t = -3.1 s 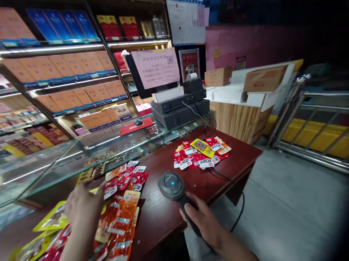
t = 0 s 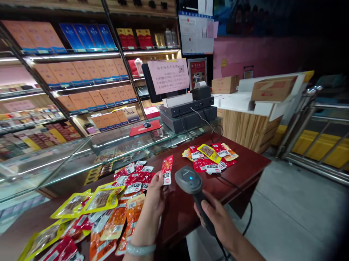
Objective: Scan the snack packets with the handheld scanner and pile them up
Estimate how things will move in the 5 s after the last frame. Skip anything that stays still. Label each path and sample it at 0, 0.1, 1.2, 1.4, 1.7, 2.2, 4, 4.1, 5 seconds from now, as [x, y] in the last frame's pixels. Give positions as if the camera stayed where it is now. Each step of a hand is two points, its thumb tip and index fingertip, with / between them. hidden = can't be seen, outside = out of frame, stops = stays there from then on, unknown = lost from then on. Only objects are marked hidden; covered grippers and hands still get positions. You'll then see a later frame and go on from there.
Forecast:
gray handheld barcode scanner: [190, 183] [185, 185] [179, 185] [185, 182] [200, 176] [208, 175] [208, 175] [208, 175] [183, 191]
small red snack packet: [167, 170] [159, 175] [125, 182] hidden hidden hidden hidden hidden hidden
orange snack packet: [187, 153] [187, 153] [187, 153] [187, 153] [187, 153] hidden hidden [191, 153] [162, 176]
left hand: [165, 172]/[164, 176] [166, 182]/[161, 186] [133, 182]/[129, 181] [137, 180]/[133, 174] [190, 157]/[188, 163] [196, 152]/[190, 156] unknown
right hand: [203, 198]/[194, 193] [199, 203]/[190, 196] [193, 202]/[184, 200] [199, 199]/[189, 201] [215, 190]/[200, 186] [222, 188]/[208, 183] [223, 189]/[209, 184] [223, 189]/[209, 183] [197, 210]/[187, 202]

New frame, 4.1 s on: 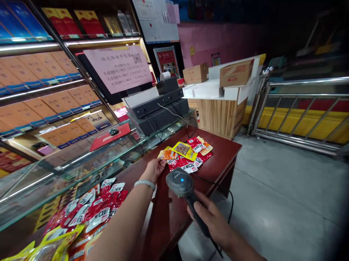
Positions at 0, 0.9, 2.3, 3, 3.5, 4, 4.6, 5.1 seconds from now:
gray handheld barcode scanner: [181, 184] [149, 219] [175, 193] [189, 187] [143, 234] [137, 237] [175, 200] [184, 191]
orange snack packet: [167, 155] [131, 197] hidden hidden hidden hidden hidden hidden
yellow snack packet: [185, 151] [185, 151] [185, 151] [172, 156] [129, 210] [101, 215] [81, 204] [81, 204]
red and white snack packet: hidden [174, 165] [174, 165] [174, 165] [174, 165] [174, 165] [174, 165] [164, 169]
left hand: [161, 154]/[161, 155] [132, 205]/[122, 203] [170, 168]/[171, 165] [171, 156]/[169, 158] [121, 227]/[124, 224] [89, 233]/[87, 240] [174, 172]/[167, 174] [167, 176]/[159, 177]
right hand: [195, 201]/[184, 192] [163, 246]/[159, 229] [191, 214]/[179, 201] [204, 206]/[190, 195] outside/[152, 244] outside/[146, 251] [192, 223]/[178, 208] [199, 212]/[187, 201]

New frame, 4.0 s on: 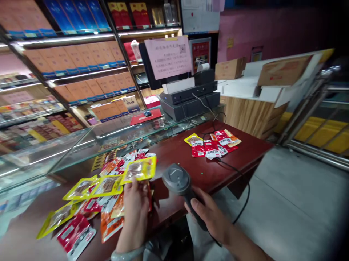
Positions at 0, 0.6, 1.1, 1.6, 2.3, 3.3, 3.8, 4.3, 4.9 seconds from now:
gray handheld barcode scanner: [177, 181] [205, 168] [213, 164] [205, 168] [195, 173] [210, 167] [204, 166] [198, 166] [173, 180]
yellow snack packet: [139, 170] [126, 159] stops
red and white snack packet: [197, 148] [197, 148] [192, 148] [165, 152] hidden hidden hidden hidden hidden
yellow snack packet: [193, 139] [193, 139] [193, 139] [193, 139] [193, 139] hidden [201, 135] [188, 145] [163, 164]
left hand: [139, 173]/[137, 178] [199, 153]/[192, 154] [195, 153]/[187, 153] [169, 157]/[164, 156] [167, 155]/[168, 153] unknown
right hand: [192, 199]/[181, 194] [222, 183]/[205, 177] [227, 179]/[213, 173] unknown

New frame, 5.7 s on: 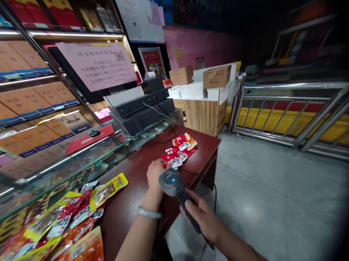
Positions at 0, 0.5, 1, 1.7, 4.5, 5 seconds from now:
gray handheld barcode scanner: [173, 183] [178, 183] [166, 189] [161, 192] hidden [181, 176]
red and white snack packet: [173, 157] [171, 158] [151, 173] [89, 216] hidden hidden
left hand: [170, 162]/[166, 165] [172, 167]/[164, 163] [151, 185]/[148, 185] [133, 184]/[127, 181] [138, 172]/[138, 169] [174, 153]/[170, 148]
right hand: [186, 200]/[175, 193] [192, 199]/[181, 191] [177, 206]/[169, 200] [174, 208]/[166, 202] unknown

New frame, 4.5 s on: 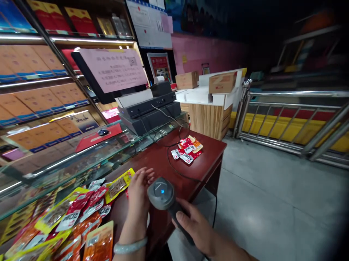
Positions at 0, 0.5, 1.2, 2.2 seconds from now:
gray handheld barcode scanner: hidden [189, 177] [181, 180] [191, 180]
red and white snack packet: [178, 152] [181, 150] [164, 166] [102, 189]
left hand: [145, 171]/[145, 168] [180, 154]/[176, 149] [156, 168]/[154, 173] [181, 160]/[175, 159]

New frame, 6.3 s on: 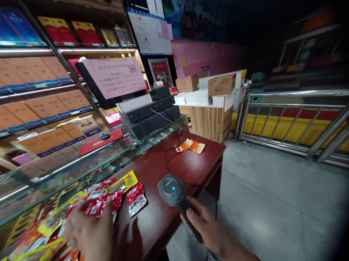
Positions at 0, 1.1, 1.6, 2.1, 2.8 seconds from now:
gray handheld barcode scanner: [172, 191] hidden [191, 176] [167, 195] [167, 198]
orange snack packet: [184, 146] [185, 142] [175, 154] [148, 177] [85, 231]

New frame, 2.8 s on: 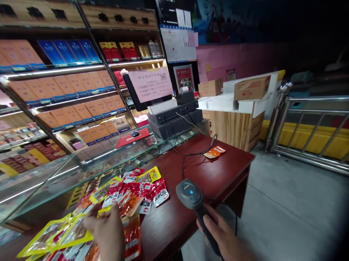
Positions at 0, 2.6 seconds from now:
gray handheld barcode scanner: [190, 196] [150, 257]
orange snack packet: [214, 152] [118, 222]
left hand: [122, 197]/[106, 203] [120, 227]/[118, 234]
right hand: [206, 214]/[196, 206] outside

